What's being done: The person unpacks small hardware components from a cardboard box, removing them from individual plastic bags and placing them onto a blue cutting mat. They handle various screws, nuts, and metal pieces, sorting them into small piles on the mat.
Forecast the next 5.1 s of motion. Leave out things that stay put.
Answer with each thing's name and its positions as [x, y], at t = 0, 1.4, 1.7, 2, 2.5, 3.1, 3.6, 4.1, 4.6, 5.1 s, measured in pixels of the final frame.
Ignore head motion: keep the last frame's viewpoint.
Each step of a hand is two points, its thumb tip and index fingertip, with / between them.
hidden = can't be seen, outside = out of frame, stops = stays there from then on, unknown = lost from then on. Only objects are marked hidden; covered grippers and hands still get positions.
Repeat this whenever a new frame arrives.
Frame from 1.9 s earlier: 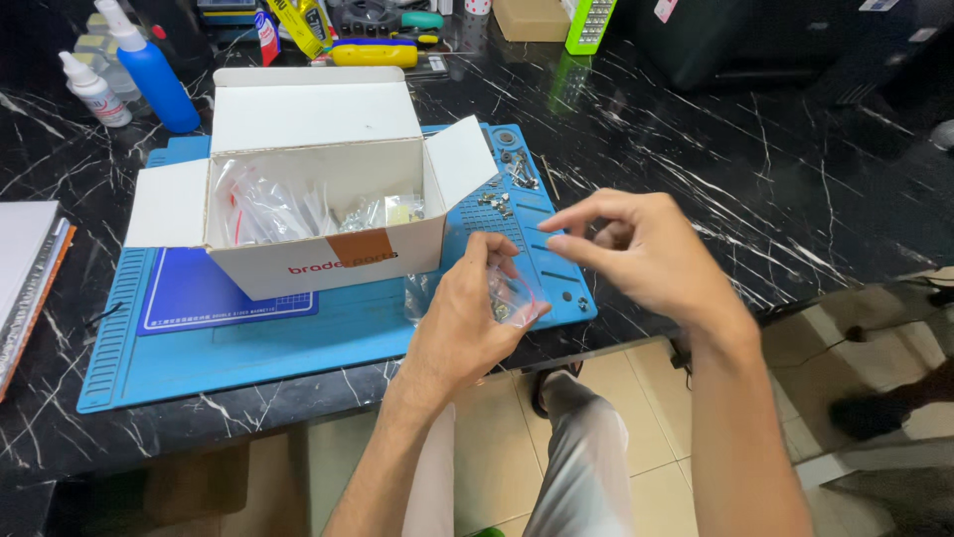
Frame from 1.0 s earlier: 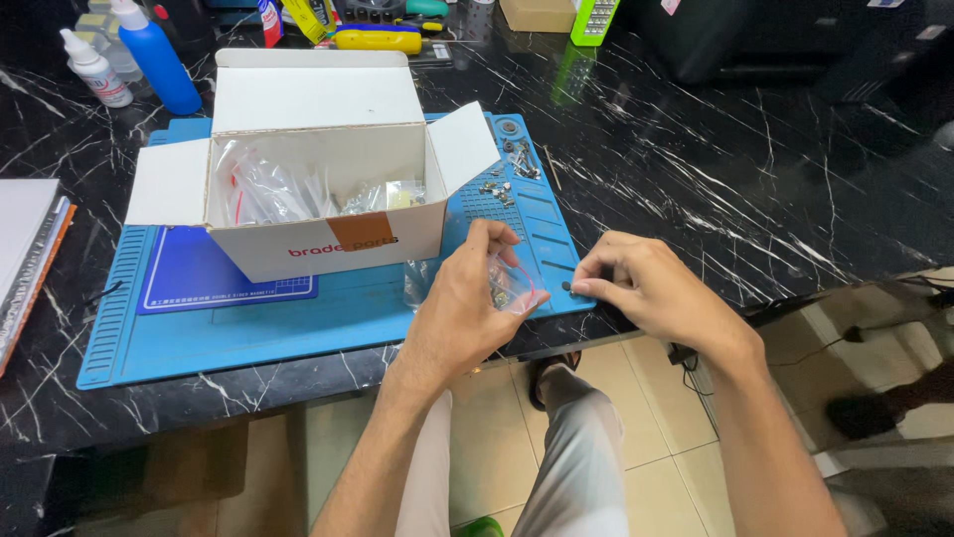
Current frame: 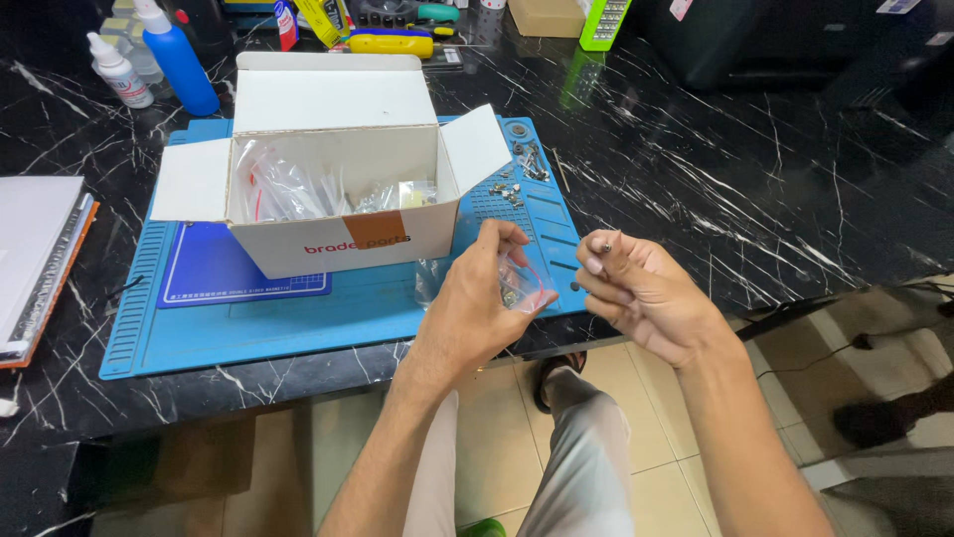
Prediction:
small clear zip bag with red seal: [523, 283] [531, 254] [533, 227] [522, 220] [528, 225] stops
small silver screw: hidden hidden hidden [529, 163] [547, 127] hidden hidden hidden hidden hidden
left hand: [542, 301]/[525, 245] [551, 247]/[531, 207] [551, 222]/[523, 186] [547, 211]/[514, 178] [559, 227]/[523, 179] stops
right hand: [598, 229]/[589, 254] [533, 170]/[527, 156] [531, 170]/[524, 163] [535, 165]/[521, 161] [553, 135]/[545, 119] [551, 183]/[526, 166] [537, 154]/[528, 147] [537, 163]/[532, 160] [537, 160]/[530, 149] [538, 165]/[535, 162]

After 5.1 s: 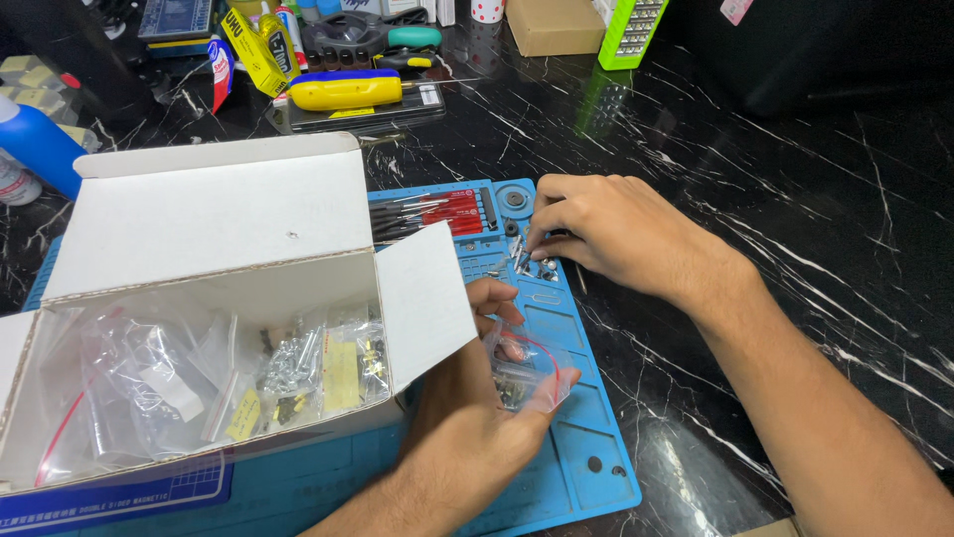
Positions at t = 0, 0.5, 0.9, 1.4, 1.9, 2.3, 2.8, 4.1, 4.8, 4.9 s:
left hand: [567, 375]/[511, 296] [565, 373]/[510, 293] [567, 377]/[509, 295] [565, 376]/[509, 294] [564, 374]/[511, 293] [566, 376]/[510, 293] [569, 373]/[513, 294] [565, 369]/[509, 297] [552, 373]/[492, 301] [551, 375]/[493, 300]
right hand: [539, 256]/[535, 251] [546, 239]/[544, 239] [536, 329]/[503, 303] [526, 259]/[506, 246] [536, 259]/[531, 253] [532, 259]/[539, 256] [564, 245]/[538, 240] [535, 267]/[528, 264] [527, 275]/[527, 271] [523, 272]/[521, 270]

